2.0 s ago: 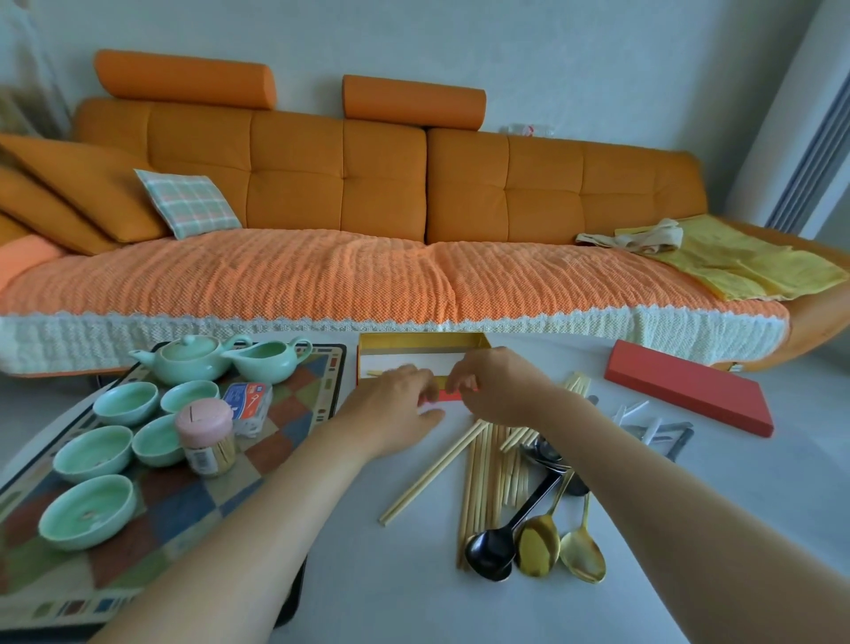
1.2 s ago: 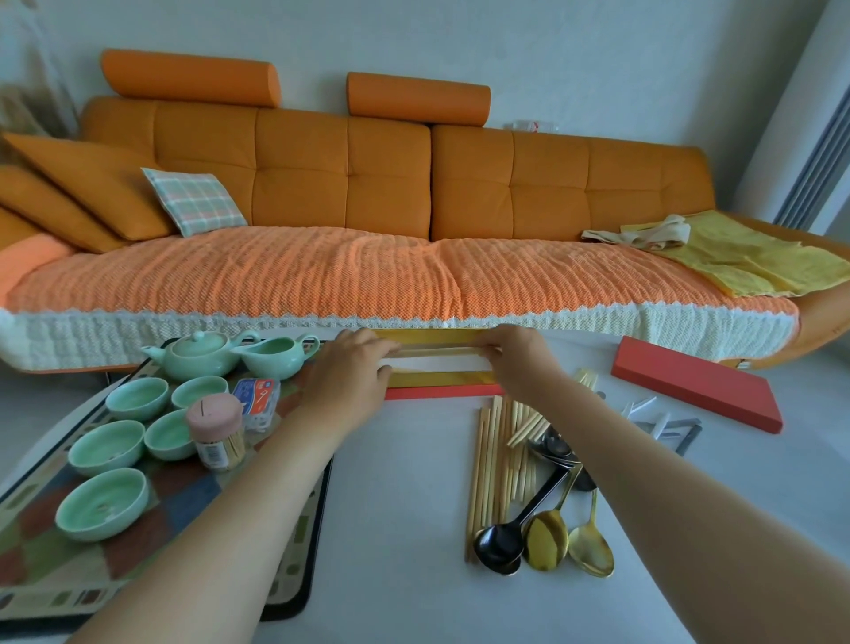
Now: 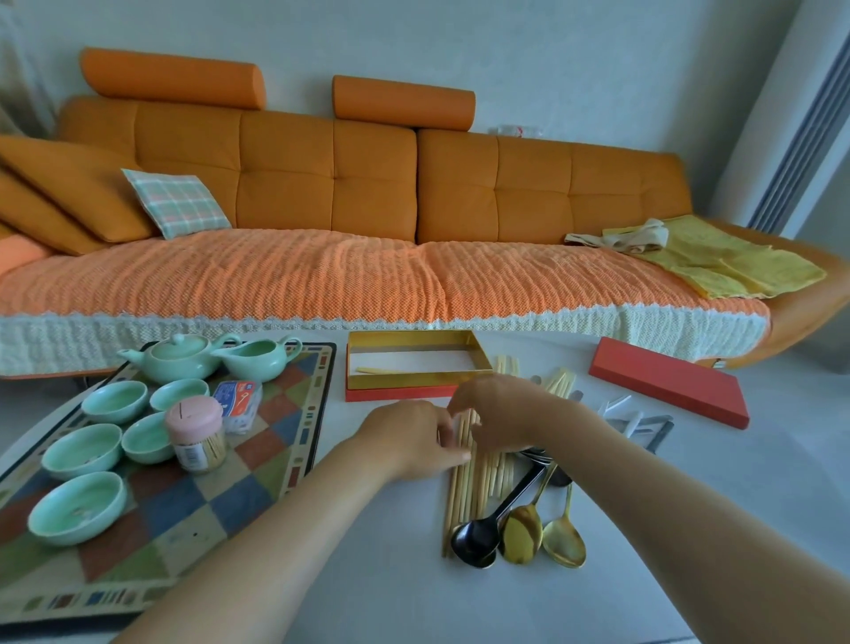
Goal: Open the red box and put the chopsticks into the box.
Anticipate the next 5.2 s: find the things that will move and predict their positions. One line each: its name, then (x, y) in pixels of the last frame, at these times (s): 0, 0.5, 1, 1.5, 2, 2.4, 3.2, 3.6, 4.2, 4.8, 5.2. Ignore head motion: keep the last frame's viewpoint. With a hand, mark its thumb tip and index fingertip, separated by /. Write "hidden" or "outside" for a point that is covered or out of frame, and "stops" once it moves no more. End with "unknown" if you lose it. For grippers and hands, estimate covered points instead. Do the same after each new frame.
wooden chopstick pair: (453, 485) (425, 442) (421, 356) hidden hidden hidden hidden hidden hidden hidden hidden
wooden chopstick pair: hidden (428, 448) (428, 448) (428, 448) (428, 448) (436, 433) (415, 365) (415, 373) hidden hidden hidden
wooden chopstick pair: hidden hidden hidden hidden hidden hidden (466, 472) (466, 472) (466, 472) (416, 446) (405, 402)
left hand: (472, 451)/(453, 447) (415, 450)/(424, 436) (377, 365)/(392, 342) (397, 392)/(399, 353) (442, 428)/(431, 408) (411, 438)/(419, 432) (381, 386)/(389, 349) (392, 391)/(399, 354) (481, 466)/(462, 446) (401, 447)/(404, 450) (359, 396)/(373, 397)
right hand: (481, 423)/(442, 416) (441, 427)/(435, 422) (473, 348)/(453, 351) (458, 359)/(434, 363) (462, 381)/(439, 392) (464, 421)/(447, 421) (466, 355)/(445, 357) (452, 372)/(429, 379) (502, 438)/(455, 432) (458, 431)/(429, 429) (438, 398)/(427, 401)

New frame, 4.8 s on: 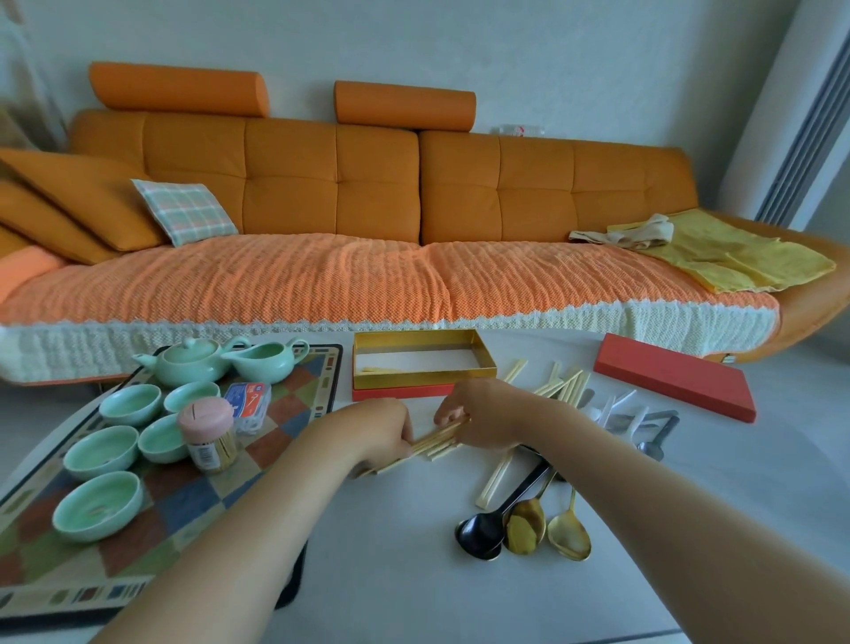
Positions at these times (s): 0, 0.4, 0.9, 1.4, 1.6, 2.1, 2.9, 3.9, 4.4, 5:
wooden chopstick pair: (422, 444) (411, 401) (424, 363) hidden hidden hidden hidden hidden hidden hidden
wooden chopstick pair: hidden hidden hidden hidden hidden (468, 420) (417, 351) (420, 369) hidden hidden
wooden chopstick pair: hidden hidden hidden hidden hidden hidden (464, 432) (464, 432) (465, 423) (421, 354)
left hand: (407, 445)/(410, 448) (365, 396)/(379, 396) (389, 386)/(392, 344) (410, 389)/(413, 361) (443, 404)/(440, 393) (461, 425)/(459, 399) (373, 359)/(377, 341) (436, 400)/(436, 389) (449, 424)/(454, 410) (373, 354)/(380, 349)
right hand: (463, 428)/(435, 427) (443, 397)/(433, 400) (481, 344)/(461, 347) (464, 364)/(438, 361) (479, 379)/(449, 391) (497, 401)/(481, 401) (471, 349)/(451, 345) (471, 375)/(448, 385) (492, 404)/(474, 408) (479, 346)/(457, 343)

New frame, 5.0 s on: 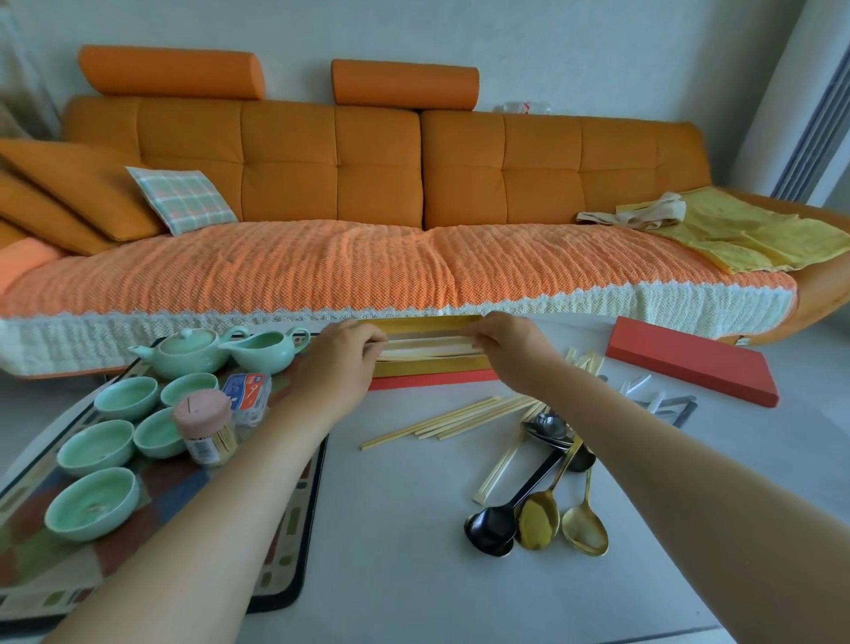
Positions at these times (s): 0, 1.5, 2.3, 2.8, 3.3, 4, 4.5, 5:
wooden chopstick pair: (467, 418) (446, 415) (419, 347) (421, 352) hidden hidden hidden hidden
wooden chopstick pair: (428, 424) (428, 424) (428, 424) (428, 424) (428, 424) (446, 423) (425, 340) (418, 351)
left hand: (375, 342)/(383, 337) (400, 415)/(410, 417) (378, 346)/(387, 345) (399, 375)/(400, 341) (413, 371)/(414, 353) (412, 421)/(415, 421) (385, 363)/(391, 328) (403, 387)/(407, 342)
right hand: (486, 332)/(464, 329) (509, 413)/(472, 401) (472, 344)/(454, 343) (467, 338)/(442, 340) (467, 342)/(442, 341) (468, 418)/(456, 404) (481, 332)/(464, 337) (485, 346)/(447, 352)

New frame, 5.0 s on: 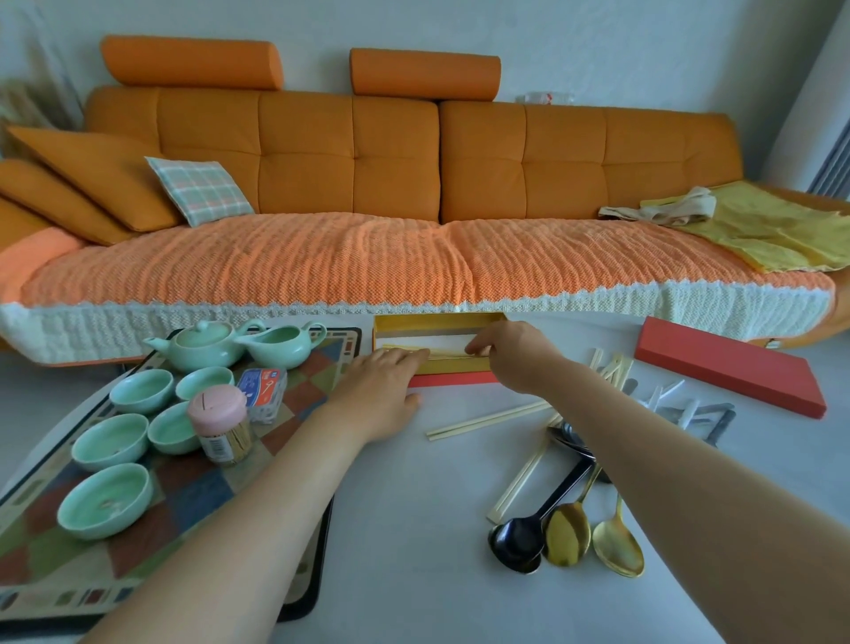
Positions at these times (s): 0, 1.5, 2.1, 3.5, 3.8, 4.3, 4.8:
wooden chopstick pair: (489, 420) (445, 353) (445, 353) hidden hidden hidden hidden
wooden chopstick pair: hidden (551, 417) (551, 417) (479, 367) (449, 331) (441, 345) (440, 349)
left hand: (422, 387)/(426, 340) (399, 343)/(409, 338) (426, 382)/(423, 336) (464, 355)/(466, 359) (402, 343)/(408, 326) (437, 362)/(434, 348) (433, 368)/(442, 356)
right hand: (507, 346)/(468, 351) (498, 344)/(482, 347) (497, 342)/(470, 348) (500, 365)/(487, 361) (504, 326)/(485, 323) (476, 335)/(454, 335) (453, 375)/(451, 368)

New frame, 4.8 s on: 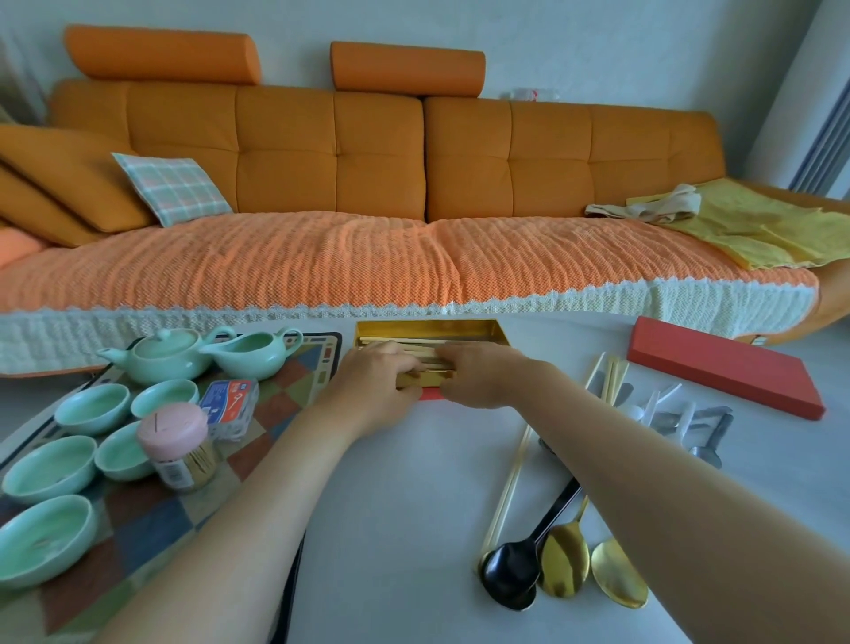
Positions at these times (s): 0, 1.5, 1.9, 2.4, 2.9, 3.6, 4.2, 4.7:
wooden chopstick pair: (507, 489) (467, 430) (436, 352) (431, 365) hidden hidden hidden hidden
wooden chopstick pair: hidden hidden hidden hidden (598, 407) (579, 406) (457, 337) (429, 356)
left hand: (417, 375)/(426, 362) (438, 429)/(448, 427) (403, 373)/(404, 335) (425, 395)/(411, 361) (547, 385)/(548, 362) (578, 407)/(568, 390) (404, 325)/(412, 327) (419, 381)/(409, 362)
right hand: (438, 382)/(437, 374) (501, 415)/(494, 418) (492, 346)/(469, 350) (473, 374)/(455, 382) (631, 382)/(579, 387) (574, 396)/(559, 392) (529, 341)/(510, 339) (487, 344)/(459, 339)

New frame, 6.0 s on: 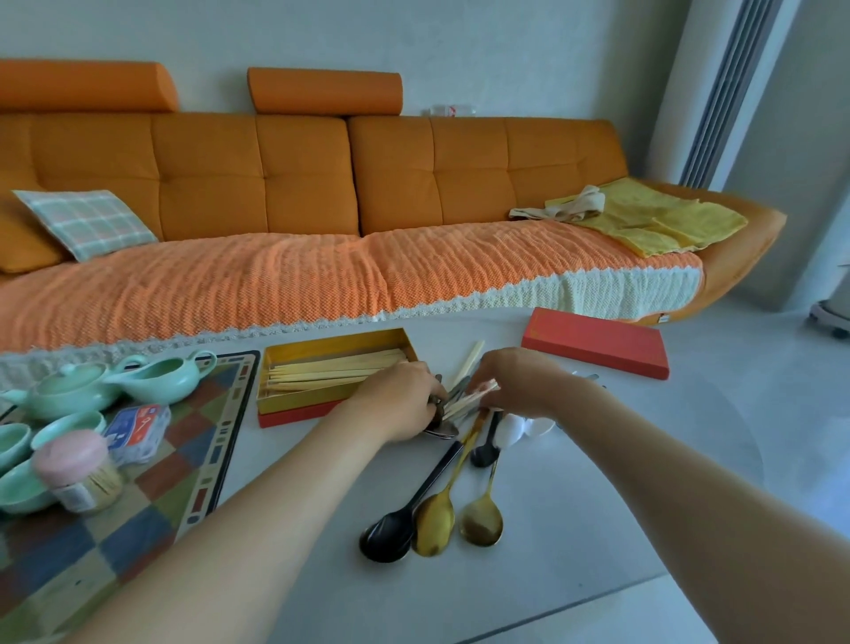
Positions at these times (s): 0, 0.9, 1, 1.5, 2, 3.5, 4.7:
wooden chopstick pair: (470, 397) (396, 340) (379, 345) (337, 366) (358, 367) hidden hidden
wooden chopstick pair: (467, 363) (467, 363) (467, 363) (467, 363) (467, 363) (464, 374) (348, 355)
left hand: (433, 398)/(449, 391) (358, 328)/(372, 335) (336, 335)/(351, 338) (318, 385)/(315, 366) (360, 374)/(345, 362) (427, 368)/(437, 375) (303, 358)/(314, 347)
right hand: (481, 394)/(466, 393) (447, 340)/(425, 343) (440, 346)/(412, 343) (387, 344)/(357, 346) (395, 341)/(368, 338) (502, 380)/(492, 385) (400, 339)/(380, 351)

